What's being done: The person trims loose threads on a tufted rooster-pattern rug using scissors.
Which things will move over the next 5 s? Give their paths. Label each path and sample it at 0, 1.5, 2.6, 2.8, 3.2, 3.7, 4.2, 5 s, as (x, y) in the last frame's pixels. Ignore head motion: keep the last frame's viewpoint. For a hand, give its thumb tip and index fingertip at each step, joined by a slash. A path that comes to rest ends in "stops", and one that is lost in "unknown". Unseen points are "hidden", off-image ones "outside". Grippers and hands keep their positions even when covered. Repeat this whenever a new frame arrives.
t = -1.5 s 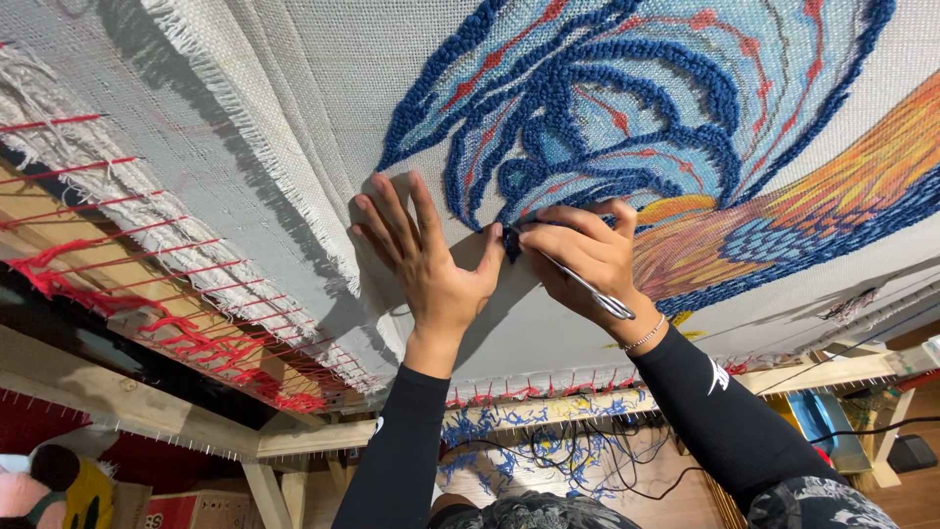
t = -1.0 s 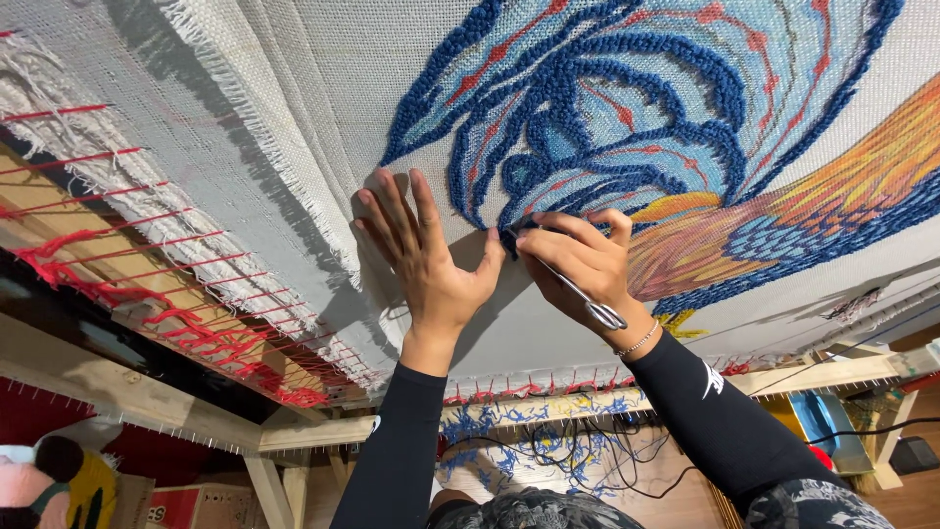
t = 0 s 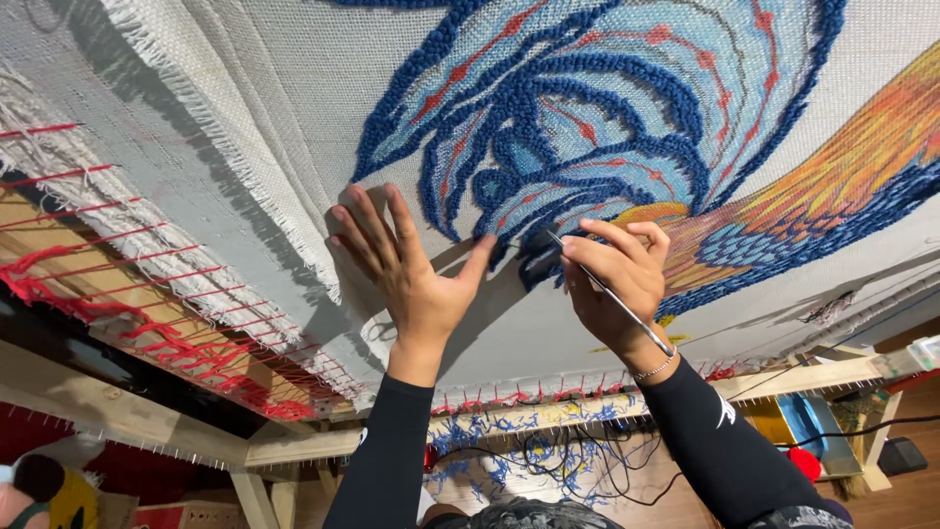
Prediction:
silver metal scissors: (609, 294) (623, 276) (639, 266) (639, 265) (641, 264) (642, 261) (633, 258) (658, 271)
left hand: (489, 235)/(387, 187) (540, 203)/(463, 147) (555, 203)/(465, 145) (557, 191)/(463, 138) (558, 189)/(458, 136) (559, 189)/(456, 137) (559, 189)/(455, 139) (564, 195)/(460, 143)
right hand: (567, 250)/(570, 250) (568, 224)/(575, 222) (583, 212)/(593, 203) (582, 211)/(592, 206) (582, 209)/(592, 203) (583, 208)/(593, 202) (578, 205)/(586, 198) (597, 220)/(608, 213)

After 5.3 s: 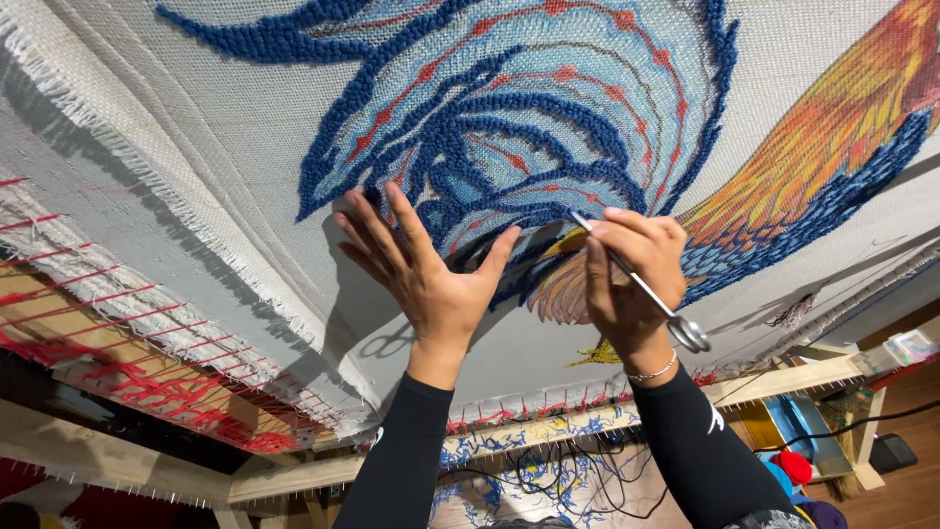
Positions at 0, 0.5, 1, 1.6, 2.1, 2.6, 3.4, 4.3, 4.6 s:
silver metal scissors: (640, 282) (650, 295) (627, 309) (595, 329) (570, 326) (556, 315) (558, 308) (570, 310) (575, 319)
left hand: (515, 230)/(386, 185) (526, 247)/(421, 203) (536, 320)/(514, 271) (510, 331)/(495, 284) (518, 314)/(504, 268) (513, 312)/(502, 262) (507, 309)/(499, 257) (506, 315)/(501, 257) (500, 312)/(503, 273)
right hand: (592, 234)/(599, 231) (598, 248)/(608, 245) (575, 267)/(581, 262) (548, 295)/(552, 291) (521, 283)/(524, 279) (514, 272)/(512, 266) (513, 267)/(512, 262) (517, 269)/(520, 265) (522, 278)/(523, 272)

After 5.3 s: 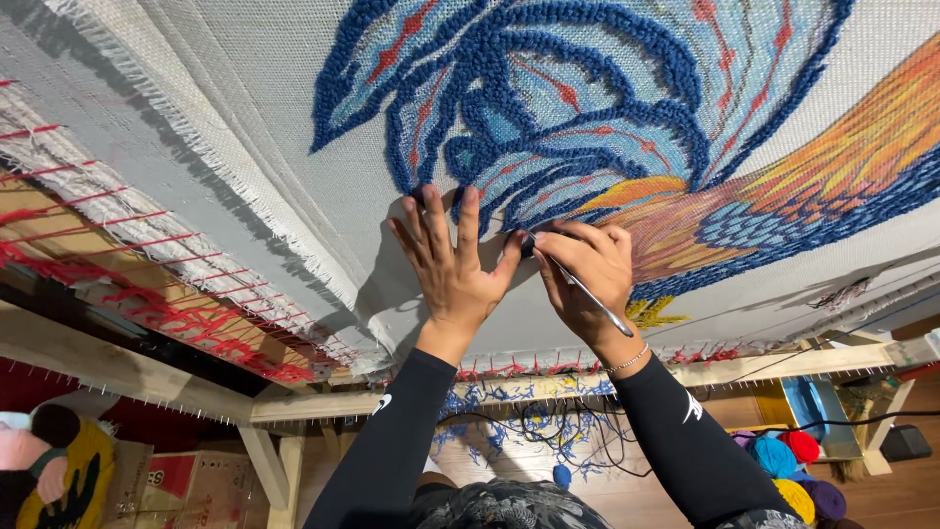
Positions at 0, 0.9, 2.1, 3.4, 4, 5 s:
silver metal scissors: (589, 292) (583, 284) (576, 273) (581, 274) (581, 272) (560, 283)
left hand: (520, 234)/(471, 191) (516, 221)/(454, 176) (515, 216)/(453, 167) (519, 218)/(457, 169) (515, 224)/(453, 170) (497, 233)/(452, 189)
right hand: (537, 247)/(540, 240) (533, 238)/(537, 231) (531, 229)/(532, 222) (532, 230)/(536, 226) (532, 230)/(536, 224) (514, 238)/(515, 230)

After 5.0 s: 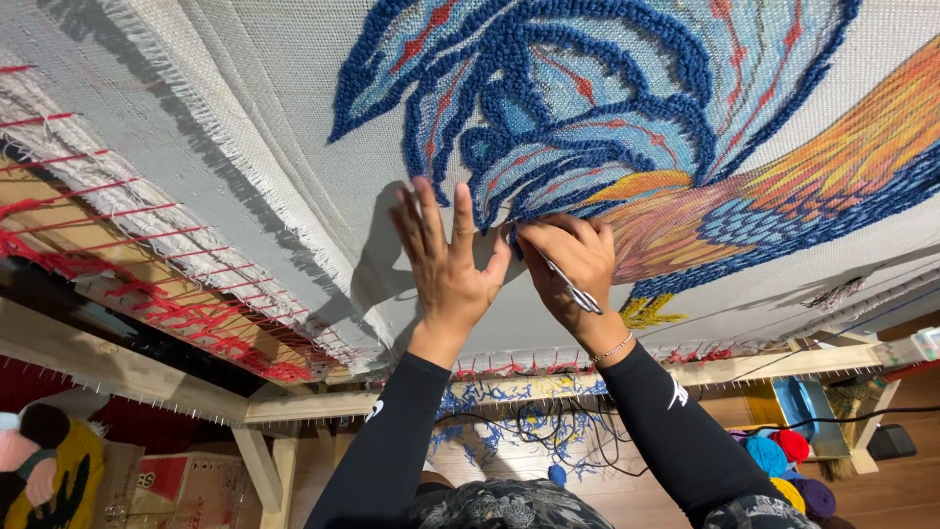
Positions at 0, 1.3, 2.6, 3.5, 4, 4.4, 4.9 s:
left hand: (503, 232)/(461, 186) (506, 221)/(443, 177) stops

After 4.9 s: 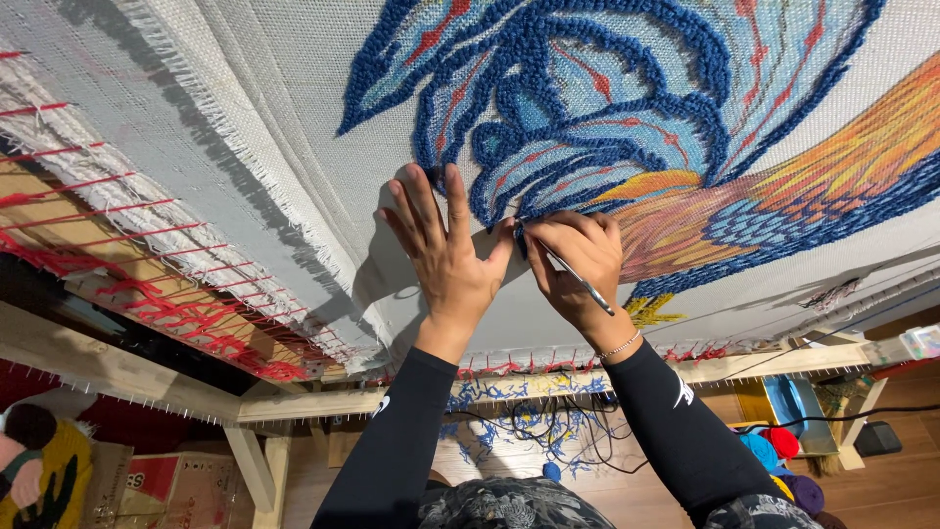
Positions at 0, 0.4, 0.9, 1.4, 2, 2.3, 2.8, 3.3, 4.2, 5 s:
silver metal scissors: (577, 278) (579, 279) (575, 276) (580, 280) (578, 276) (602, 305) (629, 328) (659, 314) (615, 282) (569, 270)
left hand: (513, 221)/(449, 169) (513, 216)/(448, 167) (511, 218)/(449, 167) (513, 216)/(450, 166) (513, 221)/(451, 168) (515, 229)/(452, 172) (530, 222)/(456, 173) (527, 259)/(510, 248) (525, 233)/(514, 234) (516, 227)/(507, 226)
right hand: (528, 233)/(530, 229) (530, 235)/(532, 231) (527, 231)/(531, 227) (528, 236)/(533, 232) (529, 231)/(531, 227) (549, 260)/(554, 257) (587, 295)/(595, 290) (615, 296)/(619, 287) (580, 254)/(582, 241) (534, 231)/(537, 226)

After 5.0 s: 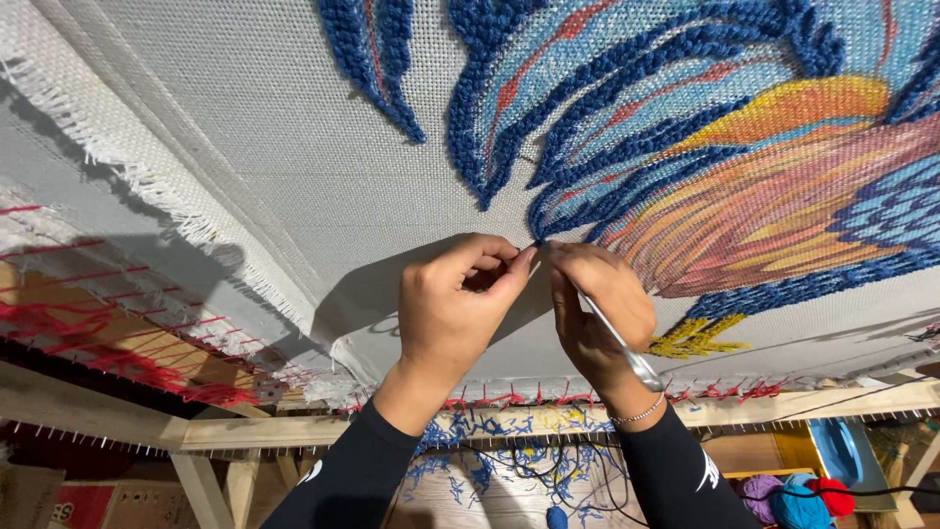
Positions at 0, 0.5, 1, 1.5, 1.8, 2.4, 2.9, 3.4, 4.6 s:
silver metal scissors: (608, 326) (621, 330) (617, 331) (615, 329) (616, 333) (616, 331) (613, 331) (613, 333) (650, 343)
right hand: (555, 263)/(560, 257) (567, 270)/(569, 263) (568, 277)/(574, 268) (567, 276)/(569, 268) (570, 279)/(573, 271) (569, 279)/(571, 271) (567, 279)/(567, 270) (568, 284)/(571, 273) (604, 286)/(612, 273)

